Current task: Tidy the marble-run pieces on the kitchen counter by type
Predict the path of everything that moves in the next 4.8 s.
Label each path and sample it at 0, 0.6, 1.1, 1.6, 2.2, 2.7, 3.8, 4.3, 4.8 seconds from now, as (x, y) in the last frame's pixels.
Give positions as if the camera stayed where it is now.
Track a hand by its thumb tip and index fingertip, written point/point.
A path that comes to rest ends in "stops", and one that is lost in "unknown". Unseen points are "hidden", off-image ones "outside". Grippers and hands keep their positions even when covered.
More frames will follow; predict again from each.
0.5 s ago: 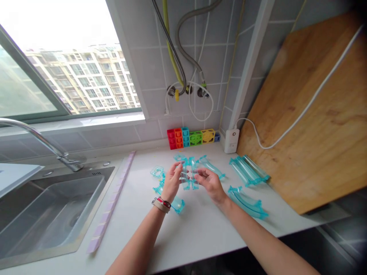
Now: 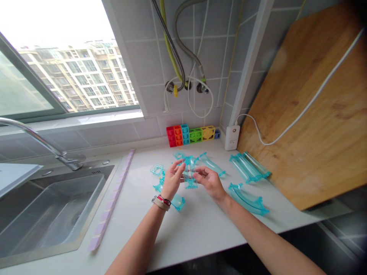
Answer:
large curved teal track: (190, 173) (191, 173) (191, 174) (191, 174) (188, 172) (222, 192) (278, 199) (277, 199) (275, 194)
left hand: (186, 164)/(185, 161) (187, 165)/(186, 160) (187, 164)/(187, 160) (186, 164)/(187, 160) (184, 164)/(186, 166) (184, 165)/(189, 168) (189, 168)/(194, 172) stops
right hand: (194, 174)/(194, 171) (194, 174)/(195, 172) (195, 174)/(195, 172) (193, 175)/(195, 171) (192, 176)/(193, 175) (229, 191)/(230, 195) (285, 193)/(285, 193) (281, 191)/(290, 198) (261, 211)/(253, 204)

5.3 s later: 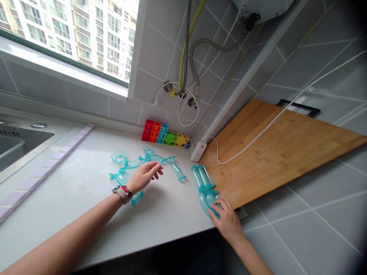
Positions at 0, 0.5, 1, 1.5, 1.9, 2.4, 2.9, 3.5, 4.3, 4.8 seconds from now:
large curved teal track: (213, 199) (213, 199) (212, 199) (210, 193) (208, 189) (214, 191) stops
large curved teal track: (205, 204) (206, 204) (205, 202) (202, 195) (201, 191) (204, 193) stops
medium curved teal track: (178, 170) (178, 170) (178, 170) (178, 170) (178, 170) (177, 168) (176, 166) (171, 168) (151, 203) (159, 178)
medium curved teal track: (126, 186) (126, 186) (126, 186) (126, 186) (126, 186) (126, 186) (126, 186) (126, 186) (126, 186) (140, 171)
right hand: (211, 209)/(209, 206) (210, 210)/(211, 206) (207, 206)/(208, 197) (204, 197)/(203, 189) (201, 192)/(202, 183) (169, 165)/(171, 157) (173, 171)/(175, 164) (164, 168)/(162, 168) (140, 191)/(142, 199) (156, 172)/(154, 180)

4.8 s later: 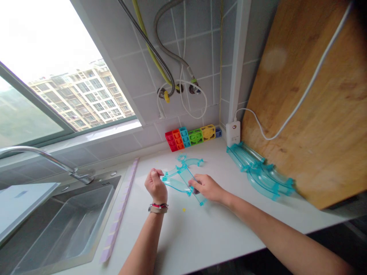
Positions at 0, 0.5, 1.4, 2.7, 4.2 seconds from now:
medium curved teal track: (193, 187) (195, 179) (195, 181) (193, 186) (204, 175)
medium curved teal track: (177, 183) (178, 170) (177, 173) (177, 180) (186, 175)
left hand: (154, 171)/(162, 177) (171, 168)/(177, 173) (154, 168)/(167, 164) (161, 168)/(165, 167) (192, 177)/(191, 168)
right hand: (189, 182)/(191, 189) (194, 172)/(194, 179) (192, 175)/(192, 182) (189, 182)/(195, 190) (201, 164)/(197, 166)

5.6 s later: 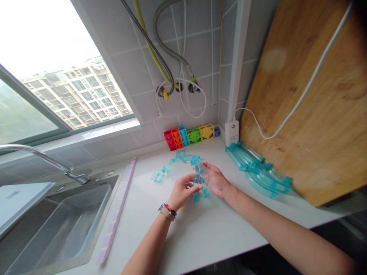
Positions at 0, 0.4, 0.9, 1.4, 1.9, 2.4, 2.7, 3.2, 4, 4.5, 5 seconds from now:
medium curved teal track: (201, 178) (197, 179) (177, 166) (183, 174) (188, 184) (183, 181) (185, 183) (191, 185) (231, 153) (232, 161) (226, 163)
medium curved teal track: (197, 181) (194, 180) (174, 169) (179, 177) (187, 187) (183, 184) (185, 185) (191, 187) (231, 157) (232, 163) (226, 165)
left hand: (203, 187)/(202, 178) (198, 180)/(199, 174) (180, 168)/(179, 161) (183, 171)/(186, 168) (196, 181)/(201, 183) (191, 177)/(193, 175) (192, 177)/(195, 179) (191, 174)/(195, 177) (186, 171)/(191, 173) (190, 173)/(193, 174) (189, 174)/(192, 175)
right hand: (200, 166)/(201, 166) (195, 171)/(196, 167) (201, 164)/(197, 165) (198, 166)/(195, 169) (198, 165)/(198, 173) (191, 178)/(192, 180) (190, 184)/(193, 184) (192, 178)/(198, 182) (223, 146)/(224, 142) (228, 153)/(230, 149) (224, 155)/(226, 154)

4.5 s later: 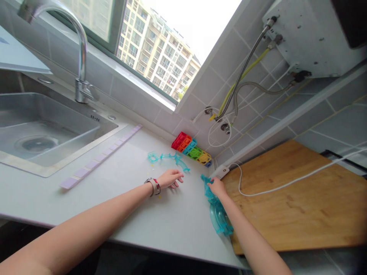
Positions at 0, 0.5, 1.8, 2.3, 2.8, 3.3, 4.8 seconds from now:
short curved teal track: (183, 165) (183, 165) (179, 171) (195, 172) (192, 177) (195, 176) (187, 174)
short curved teal track: (167, 157) (167, 157) (166, 161) (176, 163) (172, 167) (175, 168) (170, 166)
left hand: (186, 175)/(183, 178) (186, 175)/(183, 178) (177, 165)/(171, 160) (182, 163)/(175, 167) (180, 162)/(177, 170) (182, 170)/(177, 170) (179, 163)/(174, 169)
right hand: (209, 183)/(211, 181) (207, 182)/(208, 183) (181, 176)/(181, 170) (197, 169)/(191, 168) (197, 168)/(189, 173) (202, 170)/(192, 175) (186, 182)/(186, 170)

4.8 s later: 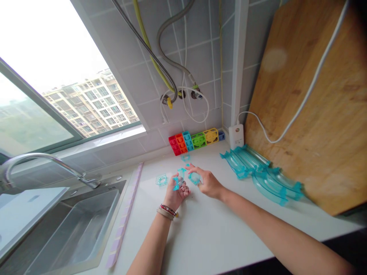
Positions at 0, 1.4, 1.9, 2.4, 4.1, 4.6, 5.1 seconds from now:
short curved teal track: (193, 176) (200, 173) (204, 169) (203, 169) hidden (231, 164) (231, 164)
short curved teal track: (179, 180) (192, 162) (195, 165) (199, 168) hidden (224, 165) (224, 165)
left hand: (180, 173)/(181, 181) (193, 178)/(194, 177) (198, 171)/(200, 167) (196, 169)/(193, 165) unknown
right hand: (200, 184)/(188, 176) (196, 170)/(195, 163) (198, 175)/(197, 160) (201, 172)/(199, 157) (192, 189)/(186, 181) (186, 188)/(189, 189) (190, 188)/(187, 190)

